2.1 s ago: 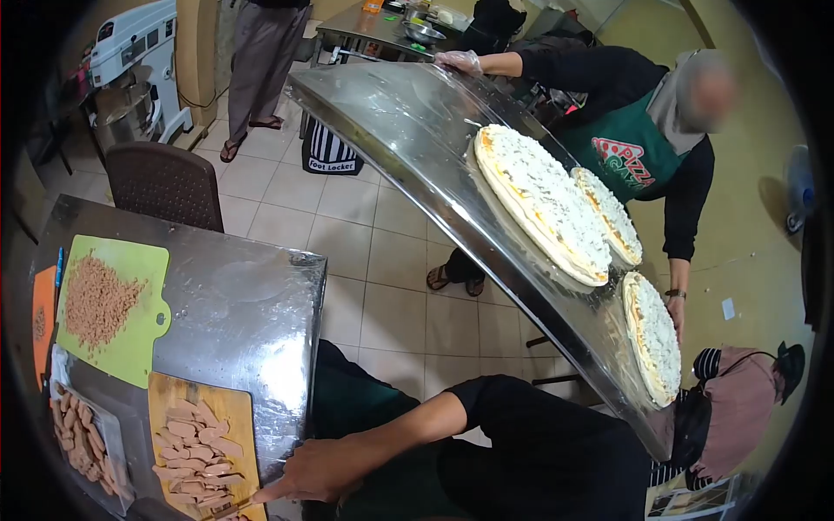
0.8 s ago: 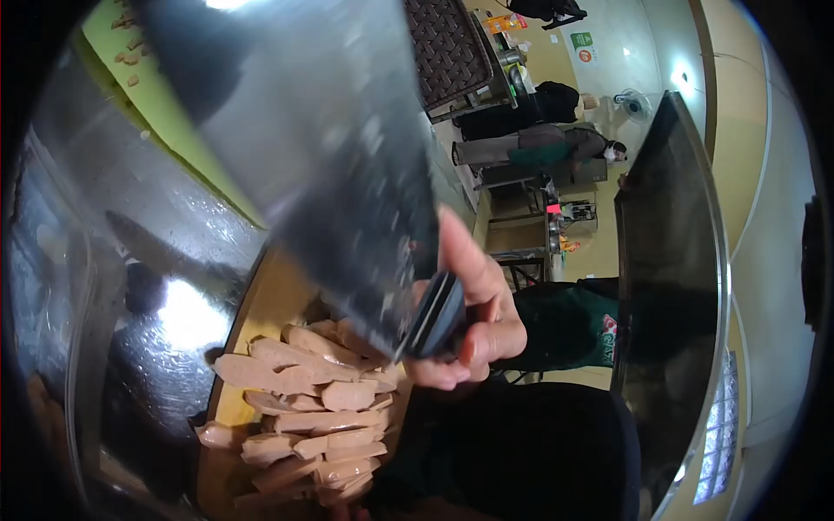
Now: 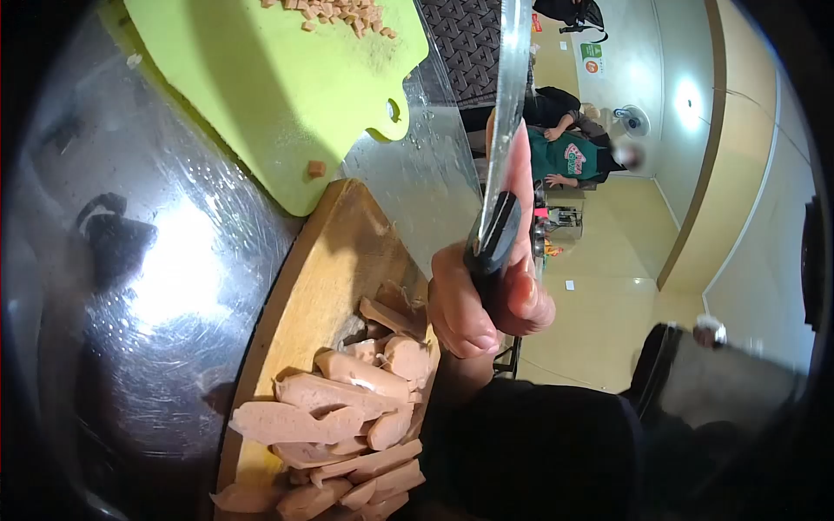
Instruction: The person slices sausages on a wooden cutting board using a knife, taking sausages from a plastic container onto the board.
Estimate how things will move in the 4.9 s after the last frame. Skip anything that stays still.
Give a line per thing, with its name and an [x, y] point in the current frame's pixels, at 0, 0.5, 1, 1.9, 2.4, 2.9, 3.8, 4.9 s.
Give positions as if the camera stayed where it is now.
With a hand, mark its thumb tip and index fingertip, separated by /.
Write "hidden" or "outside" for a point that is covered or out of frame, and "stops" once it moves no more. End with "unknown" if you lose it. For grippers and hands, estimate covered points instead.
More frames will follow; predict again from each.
black-handled kitchen knife: [506, 117] [503, 122] [507, 188] [590, 432] [600, 461] [605, 477] [435, 486] [424, 499]
left hand: [286, 496]/[259, 487] [287, 491]/[260, 483] [300, 496]/[275, 492] outside unknown
right hand: [532, 293]/[479, 120] [539, 265]/[468, 117] [538, 255]/[451, 151] [581, 446]/[600, 382] unknown

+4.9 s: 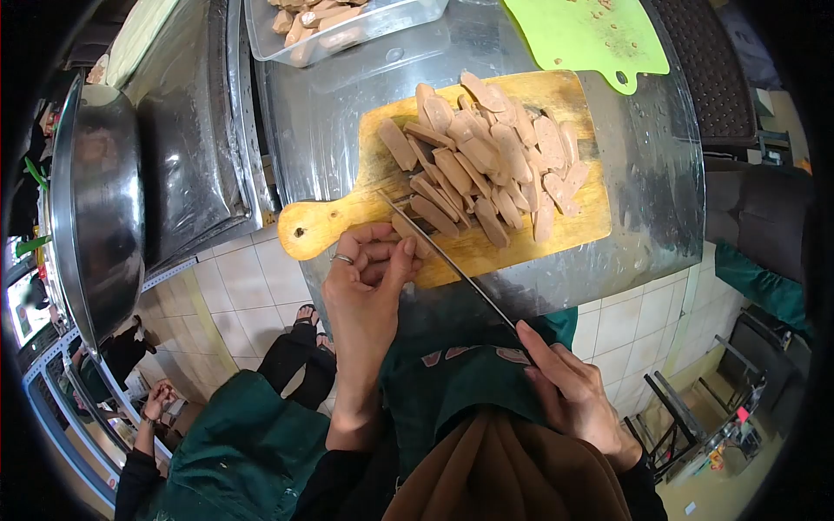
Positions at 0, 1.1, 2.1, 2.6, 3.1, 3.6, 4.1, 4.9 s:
black-handled kitchen knife: [463, 274] [424, 253] [434, 254] [451, 233] [517, 199] [548, 195] [463, 263] [444, 254]
short pink sausage: [410, 238] [405, 239] [408, 240] [412, 210] hidden hidden hidden hidden
short pink sausage: hidden hidden hidden hidden hidden [346, 13] [295, 109] [406, 239]
left hand: [405, 242]/[390, 227] [401, 243]/[392, 230] [401, 239]/[391, 226] [409, 209]/[394, 195] [327, 78]/[325, 75] [347, 17]/[350, 11] [318, 110]/[299, 88] [403, 242]/[386, 222]
right hand: [533, 374]/[522, 322] [505, 363]/[483, 304] [496, 342]/[483, 290] [503, 302]/[488, 242] [569, 292]/[553, 222] [591, 298]/[585, 229] [525, 353]/[516, 287] [507, 340]/[496, 282]

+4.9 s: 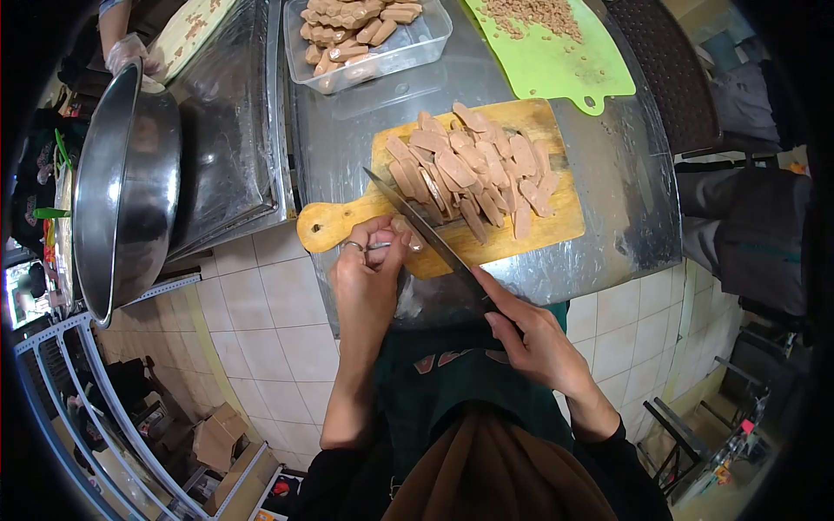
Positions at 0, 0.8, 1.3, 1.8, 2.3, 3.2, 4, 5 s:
black-handled kitchen knife: [438, 245] [442, 264] [420, 246] [437, 253] [438, 254] [422, 241] [436, 233] [473, 189]
short pink sausage: [407, 234] [411, 236] [412, 235] [415, 237] [413, 238] [412, 239] [415, 237] [455, 181]
left hand: [404, 236]/[391, 221] [406, 237]/[397, 227] [409, 238]/[399, 230] [409, 238]/[398, 229] [408, 235]/[401, 230] [405, 237]/[397, 232] [409, 230]/[400, 228] [442, 178]/[435, 161]
right hand: [494, 322]/[481, 266] [516, 363]/[493, 296] [502, 346]/[470, 275] [503, 334]/[483, 277] [506, 343]/[491, 292] [481, 328]/[468, 269] [489, 297]/[476, 245] [530, 271]/[519, 220]

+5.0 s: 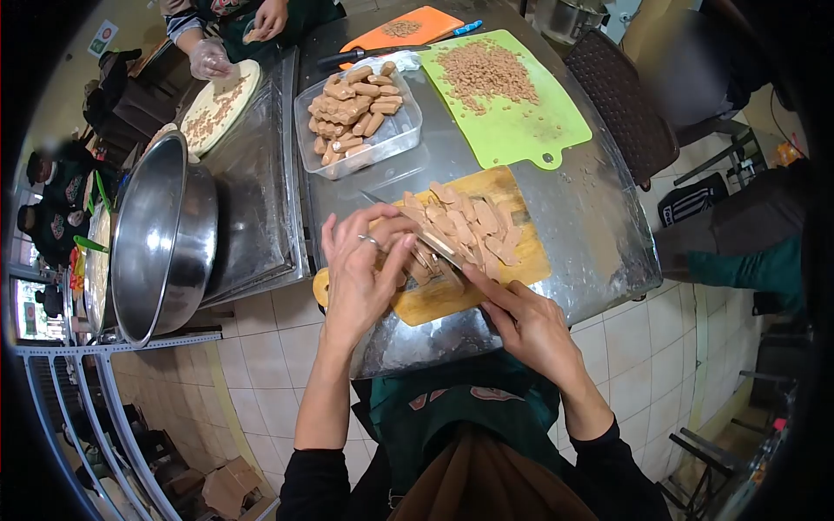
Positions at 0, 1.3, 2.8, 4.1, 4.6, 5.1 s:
black-handled kitchen knife: [437, 247] [442, 282] [421, 288] [425, 290] [425, 306] [408, 295]
short pink sausage: hidden [335, 141] [400, 282] stops
left hand: [409, 241]/[405, 229] [333, 145]/[326, 138] [395, 281]/[383, 280] [394, 279]/[390, 284] stops
right hand: [491, 307]/[474, 267] [493, 354]/[481, 305] [469, 347]/[452, 302] [488, 363]/[467, 314] [499, 388]/[466, 328] [484, 374]/[447, 311]

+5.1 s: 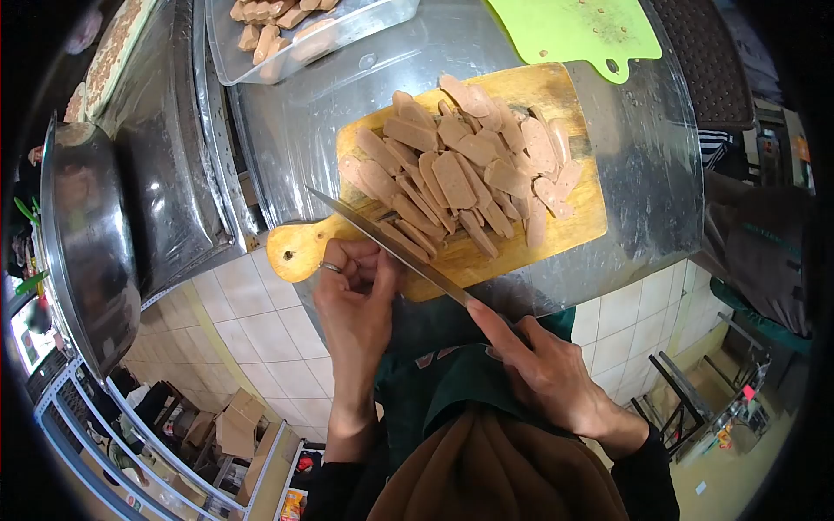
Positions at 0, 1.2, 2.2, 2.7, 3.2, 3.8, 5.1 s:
black-handled kitchen knife: [410, 262] [426, 238] [407, 256] [380, 229] [447, 271] [503, 263] [396, 282]
left hand: [387, 248]/[380, 253] [389, 247]/[383, 255] [387, 246]/[382, 252] [391, 250]/[385, 252] [389, 247]/[384, 246] [296, 165]/[289, 154] [277, 250]/[261, 211]
right hand: [516, 368]/[476, 303] [514, 335]/[495, 283] [506, 354]/[476, 299] [483, 329]/[449, 273] [520, 346]/[501, 292] [563, 342]/[550, 280] [474, 356]/[459, 306]

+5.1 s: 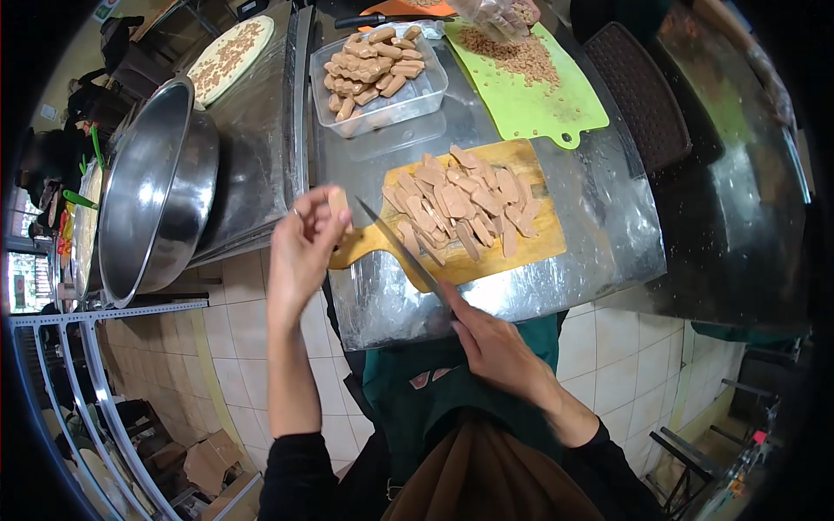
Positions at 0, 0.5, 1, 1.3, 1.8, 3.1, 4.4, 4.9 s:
black-handled kitchen knife: [409, 257] [429, 244] [434, 250] [434, 252] [433, 271] [427, 264] [403, 238] [402, 233]
short pink sausage: [339, 207] [395, 239] [407, 244] [411, 247] stops
left hand: [346, 210]/[338, 193] [401, 245]/[387, 229] [408, 245]/[396, 236] [409, 244]/[396, 236] [405, 246]/[399, 240] stops
right hand: [459, 326]/[449, 276] [473, 319]/[467, 269] [481, 323]/[473, 272] [486, 337]/[476, 285] [493, 361]/[475, 300] [485, 344]/[466, 285] [463, 317]/[447, 271] [461, 321]/[442, 261]

